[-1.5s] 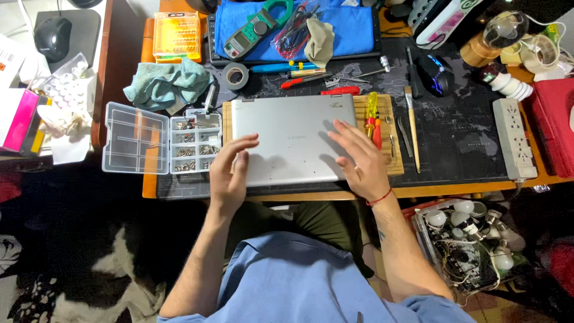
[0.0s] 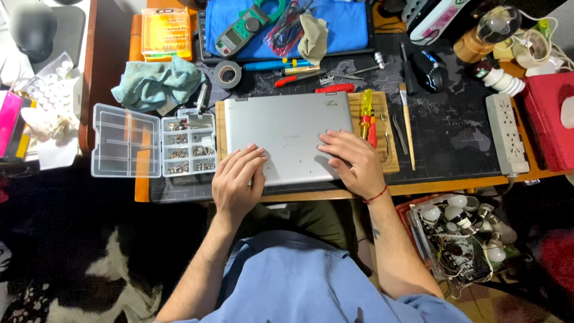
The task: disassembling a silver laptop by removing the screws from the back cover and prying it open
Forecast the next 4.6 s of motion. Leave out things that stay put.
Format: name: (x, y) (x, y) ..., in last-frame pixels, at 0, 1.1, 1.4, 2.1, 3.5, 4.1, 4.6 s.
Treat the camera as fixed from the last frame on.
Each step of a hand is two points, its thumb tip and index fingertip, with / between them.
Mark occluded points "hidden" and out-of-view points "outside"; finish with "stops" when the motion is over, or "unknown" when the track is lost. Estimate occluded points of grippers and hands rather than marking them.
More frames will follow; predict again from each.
silver laptop: (289, 138) (289, 138) (289, 138) (292, 133) (301, 90) (257, 127) (246, 121)
left hand: (260, 162)/(266, 158) (290, 185)/(282, 150) (289, 188)/(290, 151) (292, 176)/(292, 152) (321, 156)/(286, 108) (268, 156)/(260, 141) (240, 161)/(245, 167)
right hand: (327, 163)/(318, 149) (329, 161)/(319, 147) (338, 159)/(320, 146) (364, 145)/(369, 122) (306, 165)/(317, 132) (237, 196)/(229, 157) (304, 141)/(326, 98)

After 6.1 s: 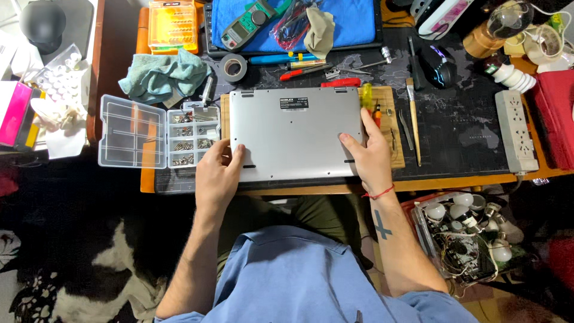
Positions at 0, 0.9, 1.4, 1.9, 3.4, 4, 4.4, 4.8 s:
left hand: (242, 144)/(235, 142) (243, 145)/(231, 144) (246, 145)/(232, 142) (245, 145)/(232, 143) (226, 160)/(225, 152) (223, 158)/(228, 151) (219, 158)/(230, 154) (225, 156)/(236, 151)
right hand: (341, 135)/(363, 108) (343, 127)/(358, 108) (336, 132)/(357, 110) (330, 139)/(357, 111) (328, 155)/(321, 150) (324, 149)/(319, 146) stops

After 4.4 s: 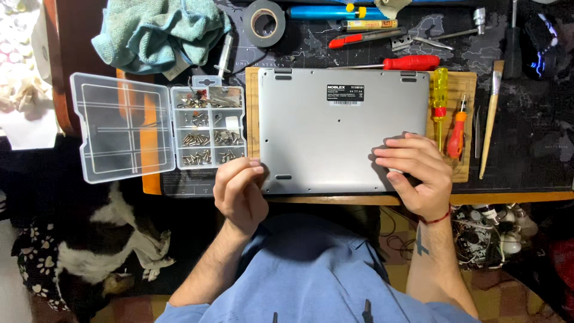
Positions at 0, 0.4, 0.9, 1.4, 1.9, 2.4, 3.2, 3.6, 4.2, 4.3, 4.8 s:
red and orange precision screwdriver: (457, 135) (457, 135) (457, 135) (457, 135) (457, 135) (457, 135) (457, 135) (457, 135) (460, 132) (462, 131) (435, 142)
left hand: (248, 173)/(263, 168) (257, 171)/(271, 167) (236, 174)/(251, 167) (271, 170)/(281, 159) (287, 189)/(289, 163) (292, 187)/(292, 163) (376, 188)/(380, 187) (407, 179)/(406, 178) (406, 172)/(407, 173) (406, 174)/(406, 174) (361, 175)/(368, 178)
right hand: (387, 173)/(377, 161) (389, 176)/(377, 164) (390, 180)/(378, 166) (363, 211)/(366, 178) (363, 201)/(368, 175) (366, 199)/(371, 181) (432, 186)/(428, 164) (467, 149)/(483, 138) (459, 137)/(479, 128) (462, 138)/(482, 128) (441, 154)/(454, 141)

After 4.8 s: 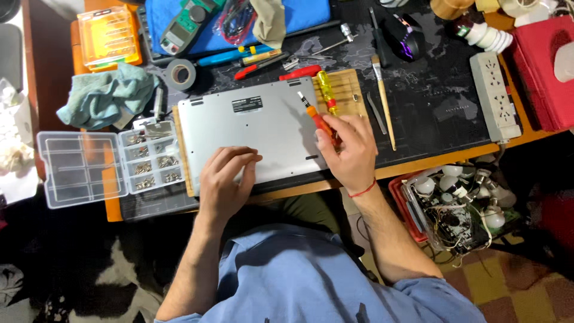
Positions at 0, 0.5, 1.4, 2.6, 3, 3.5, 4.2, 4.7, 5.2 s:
red and orange precision screwdriver: (321, 124) (280, 139) (217, 125) (215, 143) (222, 130) (294, 120) (338, 138) (336, 139) (326, 146)
left hand: (253, 158)/(259, 159) (212, 177)/(213, 174) (186, 176)/(194, 171) (182, 171)/(191, 166) (181, 172)/(190, 167) (186, 172)/(194, 170) (235, 173)/(237, 170) (266, 181)/(261, 162) (269, 180)/(261, 160)
right hand: (318, 129)/(323, 116) (276, 146)/(274, 132) (204, 131)/(207, 112) (199, 148)/(206, 126) (202, 136)/(217, 113) (284, 123)/(304, 113) (340, 144)/(352, 133) (340, 146)/(342, 135) (324, 152)/(332, 144)

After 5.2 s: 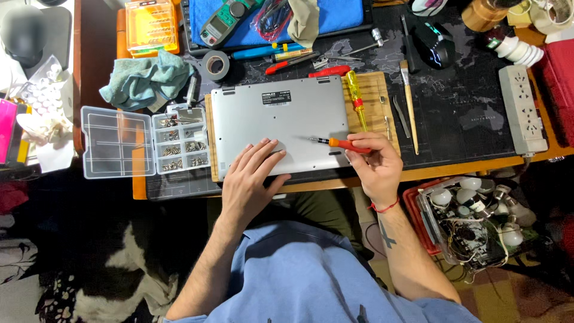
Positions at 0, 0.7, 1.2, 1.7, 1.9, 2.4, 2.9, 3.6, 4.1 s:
left hand: (290, 172)/(285, 152) (290, 173)/(284, 155) (288, 173)/(284, 158) (288, 174)/(283, 160) (288, 177)/(282, 155) (282, 178)/(278, 151) (268, 179)/(252, 153) (267, 177)/(253, 158) (268, 177)/(254, 160)
right hand: (346, 149)/(354, 142) (347, 145)/(355, 139) (348, 143)/(361, 144) (349, 143)/(355, 125) (350, 142)/(353, 124) (349, 146)/(349, 128) (344, 157)/(339, 144) (348, 154)/(344, 142) (350, 152)/(347, 140)

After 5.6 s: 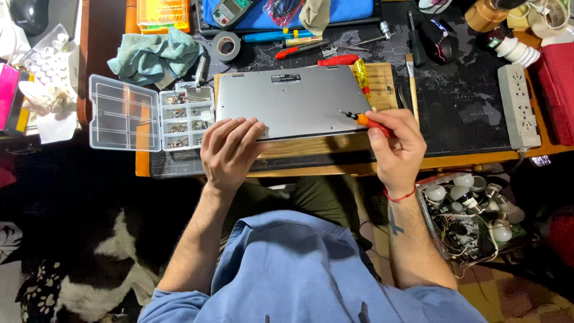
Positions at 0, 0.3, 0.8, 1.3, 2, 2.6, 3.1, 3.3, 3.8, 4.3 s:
red and orange precision screwdriver: (371, 124) (376, 119) (364, 138) (356, 133) (353, 135) (292, 134) (267, 122) (267, 119) (267, 119) (273, 123)
left hand: (271, 143)/(263, 124) (271, 141)/(262, 120) (276, 157)/(268, 145) (272, 153)/(266, 142) (273, 153)/(266, 140) (252, 152)/(231, 134) (231, 146)/(234, 141) (230, 144)/(233, 142) (237, 143)/(235, 141) (236, 142)/(234, 141)
right hand: (372, 125)/(370, 113) (376, 121)/(376, 107) (363, 140)/(362, 128) (355, 134)/(354, 122) (351, 136)/(350, 125) (280, 143)/(288, 124) (253, 131)/(257, 119) (254, 126)/(257, 118) (252, 125)/(258, 120) (260, 124)/(265, 124)

